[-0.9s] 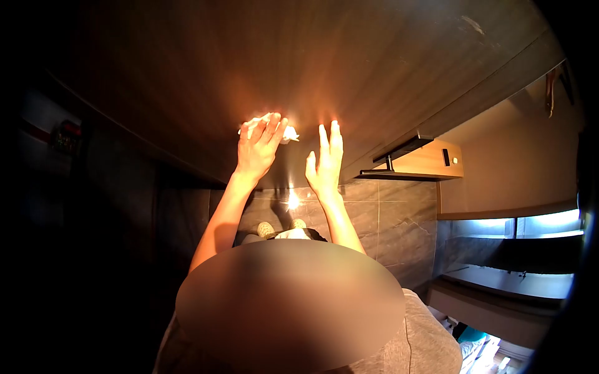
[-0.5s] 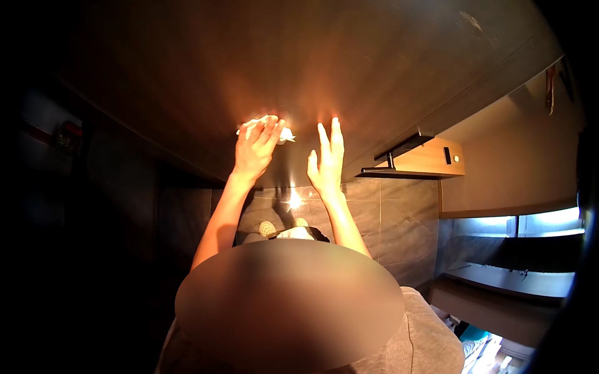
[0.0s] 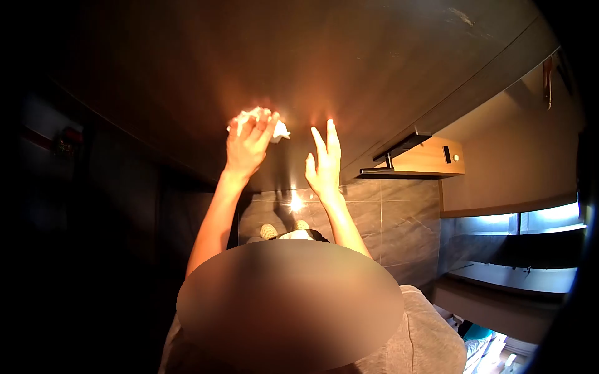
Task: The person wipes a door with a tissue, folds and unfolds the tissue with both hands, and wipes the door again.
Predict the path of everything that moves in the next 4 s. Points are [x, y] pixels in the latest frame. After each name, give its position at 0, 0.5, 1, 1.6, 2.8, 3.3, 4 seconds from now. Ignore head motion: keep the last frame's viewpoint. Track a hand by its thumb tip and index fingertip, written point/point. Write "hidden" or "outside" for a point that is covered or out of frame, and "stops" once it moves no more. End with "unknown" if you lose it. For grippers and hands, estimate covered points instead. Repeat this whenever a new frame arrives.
white tissue: [259, 122] [263, 108] [269, 122] [263, 111] [278, 126] [268, 120] [267, 131]
left hand: [258, 132]/[274, 115] [263, 117]/[279, 97] [270, 127]/[285, 115] [276, 133]/[285, 131] [282, 142]/[292, 136] [277, 136]/[284, 131] [276, 144]/[281, 138]

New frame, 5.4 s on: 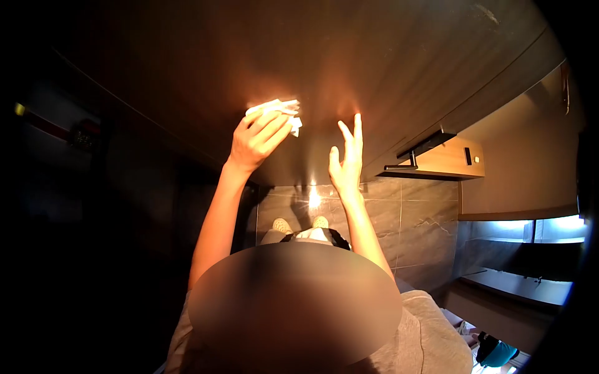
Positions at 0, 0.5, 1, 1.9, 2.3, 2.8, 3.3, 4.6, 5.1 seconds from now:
white tissue: [276, 112] [276, 122] [304, 105] [289, 123] [294, 124] [293, 117] [292, 113] [336, 155] [358, 173]
left hand: [281, 130]/[287, 125] [287, 139]/[291, 135] [314, 126]/[319, 121] [297, 137]/[300, 134] [302, 140]/[305, 137] [302, 134]/[305, 131] [300, 132]/[304, 129] [329, 157]/[324, 133] [349, 174]/[350, 164]

